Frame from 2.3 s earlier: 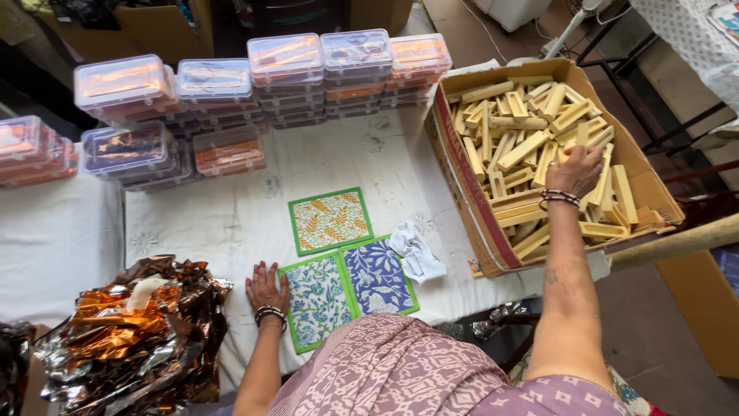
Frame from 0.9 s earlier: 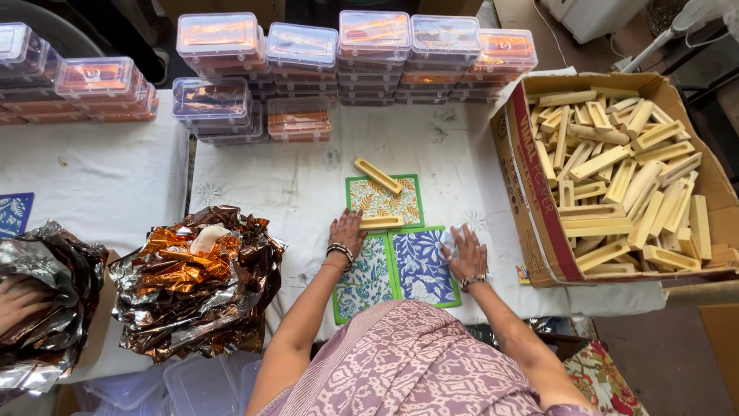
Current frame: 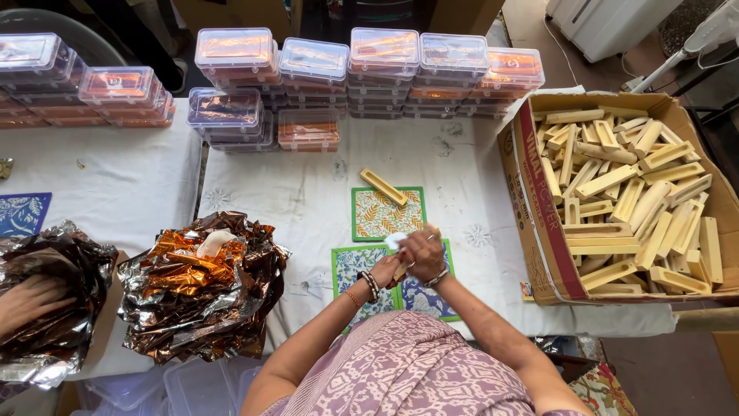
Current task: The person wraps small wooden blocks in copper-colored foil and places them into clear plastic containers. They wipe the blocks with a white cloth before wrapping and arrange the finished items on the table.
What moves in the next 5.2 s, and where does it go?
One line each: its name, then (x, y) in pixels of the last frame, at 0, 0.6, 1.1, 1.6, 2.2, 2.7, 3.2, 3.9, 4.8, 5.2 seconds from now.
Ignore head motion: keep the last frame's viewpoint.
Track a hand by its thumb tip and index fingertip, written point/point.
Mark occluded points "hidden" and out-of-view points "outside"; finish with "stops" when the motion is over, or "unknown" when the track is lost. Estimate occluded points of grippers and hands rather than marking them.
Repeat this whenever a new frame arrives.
white cloth: (396, 240) (389, 234) (399, 264) (411, 198) (399, 204) (422, 221) (373, 238) (388, 230) (413, 241) (385, 250)
grooved wooden block: (399, 229) (411, 227) (389, 259) (360, 223) (361, 228) (361, 236) stops
grooved wooden block: (383, 187) (383, 187) (383, 187) (383, 187) (375, 195) (390, 240) (412, 234) (399, 222) (385, 251) (414, 244)
left hand: (404, 251)/(407, 269) (403, 265)/(398, 245) (385, 269)/(387, 251) (352, 244)/(345, 231) (348, 243)/(339, 217) (385, 261)/(376, 232) (391, 262)/(386, 258) (400, 270)/(389, 271) (374, 261)/(369, 256) (398, 273)/(387, 273)
right hand: (404, 245)/(399, 241) (399, 232)/(397, 229) (389, 278)/(396, 255) (409, 205)/(415, 195) (402, 212)/(401, 195) (412, 234)/(412, 226) (375, 247)/(379, 235) (393, 229)/(393, 225) (403, 252)/(408, 241) (382, 251)/(391, 245)

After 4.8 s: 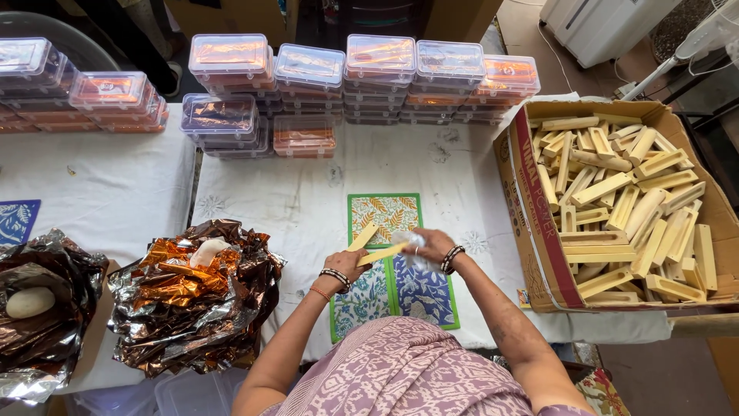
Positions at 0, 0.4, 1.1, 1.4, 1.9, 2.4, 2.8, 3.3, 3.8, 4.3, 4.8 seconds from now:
white cloth: (411, 244) (383, 253) (426, 238) (429, 228) (412, 233) (384, 245) (404, 282) (426, 280) (379, 243) (448, 214) (452, 229)
grooved wooden block: (360, 240) (360, 240) (357, 223) (359, 227) (401, 264) (395, 243) (394, 274) (385, 272) (395, 224) (371, 231) (381, 219)
grooved wooden block: (382, 254) (411, 247) (363, 236) (367, 230) (405, 269) (402, 246) (400, 272) (392, 263) (423, 242) (396, 233) (412, 214)
left hand: (371, 264)/(366, 259) (395, 276)/(385, 275) (361, 255)/(346, 238) (370, 245)/(363, 245) (403, 272)/(402, 273) (405, 276)/(388, 251) (368, 263)/(400, 240) (375, 272)/(373, 249) (392, 265)/(386, 268) (381, 261)/(379, 257) (388, 233)/(380, 231)
right hand: (401, 255)/(406, 244) (379, 255)/(388, 248) (424, 256)/(428, 236) (429, 233)/(433, 227) (420, 229)/(414, 233) (389, 253)/(388, 251) (390, 278)/(387, 260) (403, 275)/(402, 273) (380, 254)/(388, 239) (439, 216)/(452, 213) (407, 220)/(403, 215)

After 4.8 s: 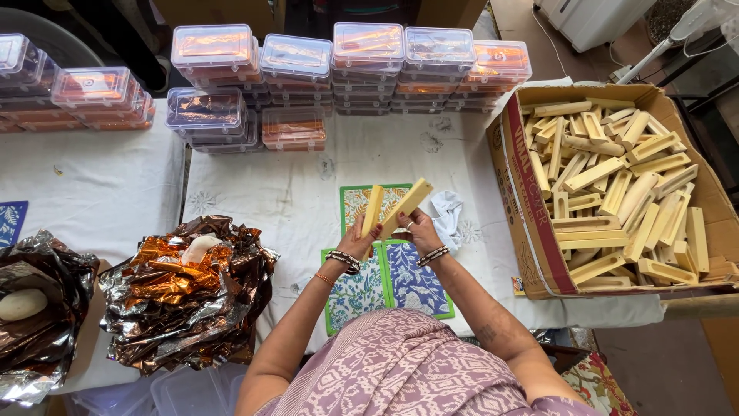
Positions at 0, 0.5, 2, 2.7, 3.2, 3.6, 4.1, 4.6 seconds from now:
grooved wooden block: (372, 211) (373, 213) (373, 237) (375, 254) (373, 268) (380, 251) (379, 241) (377, 241)
grooved wooden block: (405, 207) (393, 213) (380, 238) (380, 251) (372, 261) (380, 244) (379, 235) (377, 236)
left hand: (381, 226)/(373, 224) (369, 214)/(371, 202) (376, 243)/(373, 227) (367, 252)/(367, 238) (367, 274)/(373, 252) (365, 255)/(374, 236) (368, 246)/(372, 228) (331, 248)/(328, 232)
right hand: (401, 213)/(396, 208) (396, 219)/(384, 208) (380, 253)/(382, 236) (382, 265)/(386, 249) (381, 278)/(380, 255) (391, 254)/(389, 237) (402, 244)/(386, 226) (402, 245)/(385, 227)

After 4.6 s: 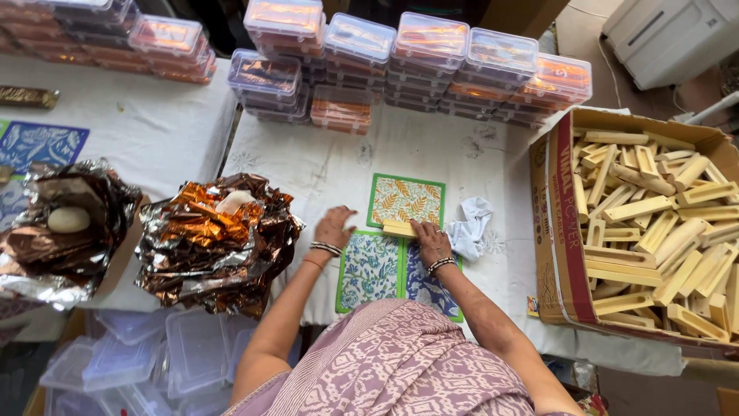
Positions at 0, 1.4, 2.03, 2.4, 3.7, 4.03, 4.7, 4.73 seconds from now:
grooved wooden block: (401, 231) (400, 236) (406, 238) hidden (414, 235) (415, 238) (465, 231) (467, 232)
grooved wooden block: (402, 225) (401, 230) (409, 235) hidden (416, 230) (416, 232) (471, 228) (472, 228)
copper and silver foil sheet: hidden (260, 171) (403, 209) (396, 206) (382, 198) (371, 187) (416, 211) (416, 212)
left hand: (355, 228)/(355, 212) (241, 181)/(232, 177) (384, 203)/(384, 202) (362, 187)/(375, 188) (358, 202)/(357, 201) (360, 210)/(351, 207) (389, 230)/(371, 204) (387, 229)/(371, 202)
right hand: (425, 239)/(412, 219) (423, 244)/(410, 224) (410, 215)/(406, 213) (417, 208)/(415, 211) (418, 235)/(419, 220) (427, 247)/(429, 227) (470, 245)/(481, 239) (470, 246)/(482, 239)

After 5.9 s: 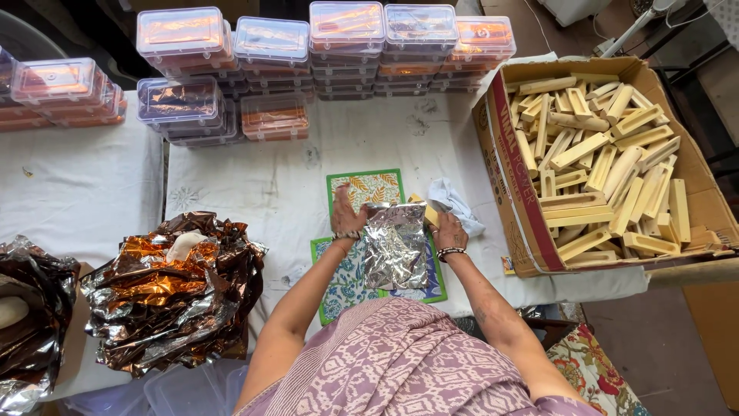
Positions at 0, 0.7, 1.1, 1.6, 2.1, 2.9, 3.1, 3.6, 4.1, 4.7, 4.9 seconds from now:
grooved wooden block: (427, 215) (425, 217) (421, 201) (360, 222) (362, 222) (363, 220) (364, 220) (368, 221) hidden hidden hidden
grooved wooden block: (431, 210) (428, 212) (426, 197) (360, 216) (361, 215) (362, 215) (364, 214) (368, 214) hidden hidden hidden
copper and silver foil sheet: (395, 245) (383, 205) (366, 195) stops
left hand: (365, 206)/(351, 186) (373, 222)/(371, 221) (372, 236)/(367, 216) (351, 240)/(349, 227) (354, 239)/(348, 218) (357, 237)/(353, 234) (360, 241)/(357, 233) (358, 227)/(357, 223) (350, 200)/(349, 199) (350, 210)/(354, 202) (350, 210)/(355, 202)
right hand: (430, 227)/(439, 213) (428, 227)/(437, 213) (428, 216)/(437, 202) (373, 227)/(372, 209) (379, 215)/(382, 197) (380, 222)/(377, 205) (383, 222)/(376, 206) (379, 227)/(379, 207) (390, 203)/(390, 200) stops

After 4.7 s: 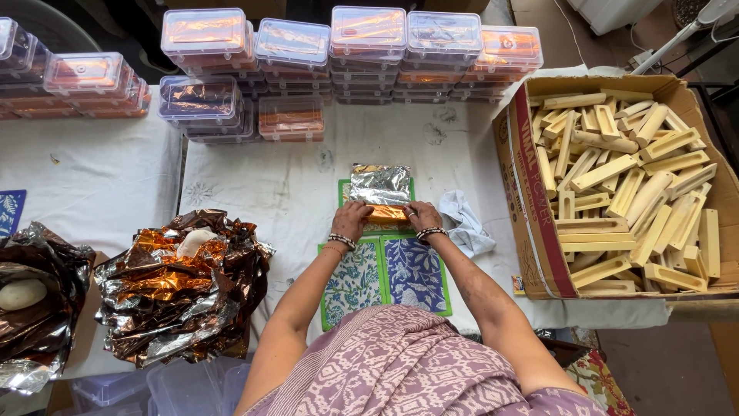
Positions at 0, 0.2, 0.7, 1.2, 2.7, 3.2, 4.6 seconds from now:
copper and silver foil sheet: (381, 194) (381, 197) (384, 206) (381, 206) (377, 204) (377, 213) (379, 215)

